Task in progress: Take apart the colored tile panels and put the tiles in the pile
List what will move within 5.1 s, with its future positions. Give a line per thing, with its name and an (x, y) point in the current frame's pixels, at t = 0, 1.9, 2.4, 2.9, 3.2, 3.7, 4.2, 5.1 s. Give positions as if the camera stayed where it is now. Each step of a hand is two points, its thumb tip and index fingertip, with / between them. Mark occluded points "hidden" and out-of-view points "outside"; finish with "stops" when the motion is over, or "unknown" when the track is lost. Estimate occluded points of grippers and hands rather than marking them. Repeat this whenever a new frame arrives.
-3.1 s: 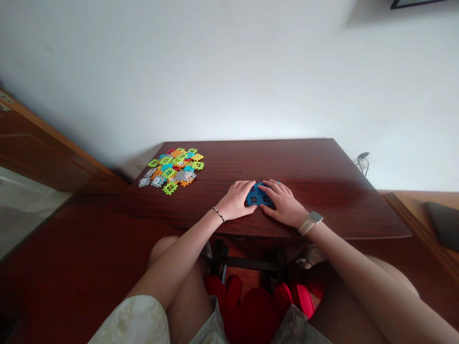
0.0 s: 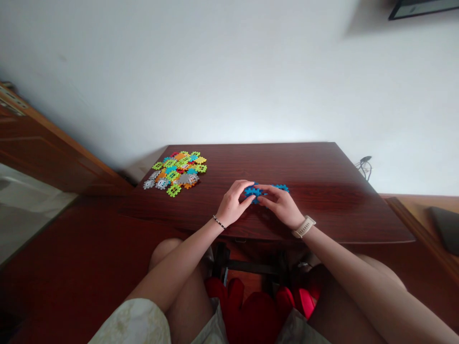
blue square tile: (251, 191) (189, 172) stops
blue square tile: (255, 199) (153, 175) (155, 175) stops
blue square tile: (268, 192) (268, 192) (268, 192) (268, 192) (265, 193) (259, 195) (257, 195) (253, 188)
blue square tile: (270, 202) (270, 202) (270, 202) (270, 202) (265, 204) (258, 206) (256, 205) (255, 200)
blue square tile: (283, 189) (283, 189) (283, 189) (279, 193) (276, 194) (270, 196) (269, 196) (272, 191)
blue square tile: (287, 200) (287, 200) (287, 200) (283, 203) (279, 203) (272, 206) (271, 207) (278, 199)
left hand: (254, 196)/(255, 185) (159, 174)/(152, 176) unknown
right hand: (258, 198)/(254, 188) (271, 192)/(267, 182) (273, 197)/(269, 182) (271, 208)/(269, 183) (268, 209)/(265, 184) (267, 213)/(261, 186) (271, 213)/(260, 188) (267, 200)/(263, 184)

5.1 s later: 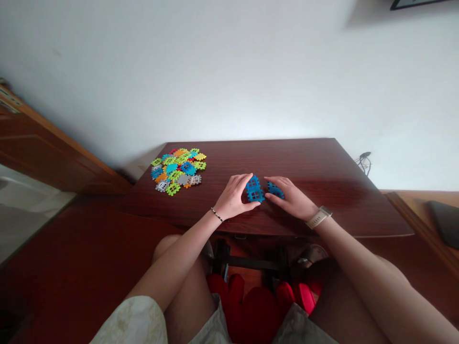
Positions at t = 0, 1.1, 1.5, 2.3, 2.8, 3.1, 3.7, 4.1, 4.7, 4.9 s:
blue square tile: (253, 183) (245, 180) (196, 172) (171, 173) stops
blue square tile: (255, 195) (248, 196) (250, 195) (244, 193) (185, 165) (179, 166) (170, 169) stops
blue square tile: (272, 186) (274, 183) (274, 183) (274, 183) (274, 183) (274, 183) (274, 183) (261, 190) (259, 195) (254, 195)
left hand: (259, 203)/(256, 175) (244, 185)/(251, 176) (200, 176)/(197, 166) (246, 203)/(247, 189) (190, 165)/(187, 160) (184, 167)/(184, 161) (239, 184)/(243, 181) (261, 204)/(262, 183) (257, 201)/(259, 192) (252, 199)/(254, 190)
right hand: (267, 196)/(263, 180) (253, 196)/(247, 182) (254, 195)/(254, 188) (248, 193)/(252, 185) (253, 192)/(254, 182) (263, 191)/(262, 182) (275, 200)/(274, 176) (277, 200)/(263, 181) (269, 199)/(261, 182) (269, 199)/(261, 181)

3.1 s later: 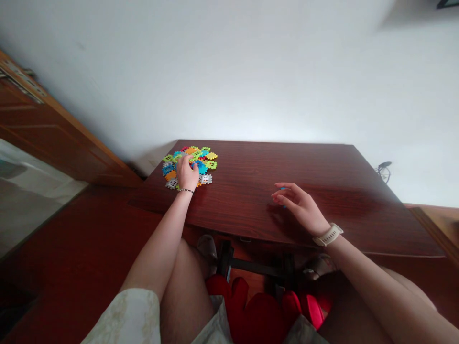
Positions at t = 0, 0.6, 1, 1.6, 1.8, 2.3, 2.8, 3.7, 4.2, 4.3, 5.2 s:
blue square tile: (191, 164) (181, 166) stops
blue square tile: (289, 188) (287, 188) (273, 194) (271, 199) (265, 199) (206, 170) (204, 174) stops
blue square tile: hidden (289, 198) (286, 201) (287, 199) (284, 200) (288, 198) (269, 193) (219, 164) (200, 164) stops
left hand: (195, 164)/(195, 158) (250, 186)/(255, 183) (272, 208)/(274, 187) (269, 205)/(271, 196) (263, 203)/(265, 194) (209, 173)/(206, 169) (251, 196)/(255, 183) (218, 169)/(218, 160) (239, 179)/(241, 173) (248, 186)/(250, 179) (263, 196)/(261, 184)
right hand: (278, 196)/(276, 186) (287, 206)/(287, 181) (290, 206)/(276, 185) (281, 204)/(274, 185) (282, 204)/(274, 185) (285, 203)/(281, 184) (268, 199)/(269, 174) (271, 197)/(271, 173) (275, 197)/(273, 181) (276, 196)/(275, 181) (277, 193)/(280, 180)

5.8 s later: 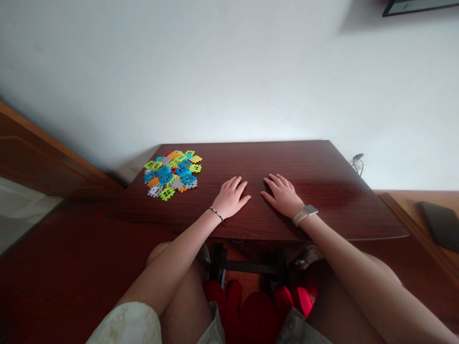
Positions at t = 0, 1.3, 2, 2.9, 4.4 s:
blue square tile: (189, 179) (190, 180) (189, 178) (243, 185) (250, 191)
left hand: (249, 196)/(247, 184) (193, 181)/(190, 176) (191, 182)/(188, 174) (235, 189)/(247, 172) (242, 187)/(248, 181)

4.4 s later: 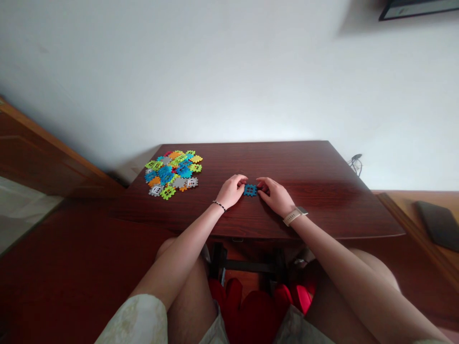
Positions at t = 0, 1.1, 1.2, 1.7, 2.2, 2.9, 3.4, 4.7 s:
left hand: (242, 186)/(248, 181) (241, 190)/(243, 190) (242, 191)/(243, 190) (242, 191)/(245, 192) (242, 192)/(245, 192) (193, 172)/(188, 166) (184, 173)/(179, 168) (183, 168)/(177, 158)
right hand: (260, 192)/(256, 182) (260, 193)/(259, 191) stops

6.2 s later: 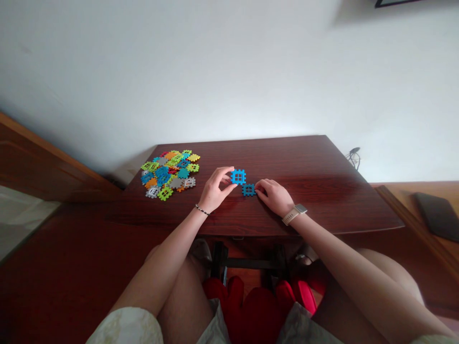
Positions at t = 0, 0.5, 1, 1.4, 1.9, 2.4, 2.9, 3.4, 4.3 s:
blue square tile: (238, 177) (237, 178) (239, 185) (238, 186) stops
left hand: (236, 184)/(234, 169) (235, 186)/(233, 171) (236, 190)/(240, 182) (235, 191)/(239, 191) stops

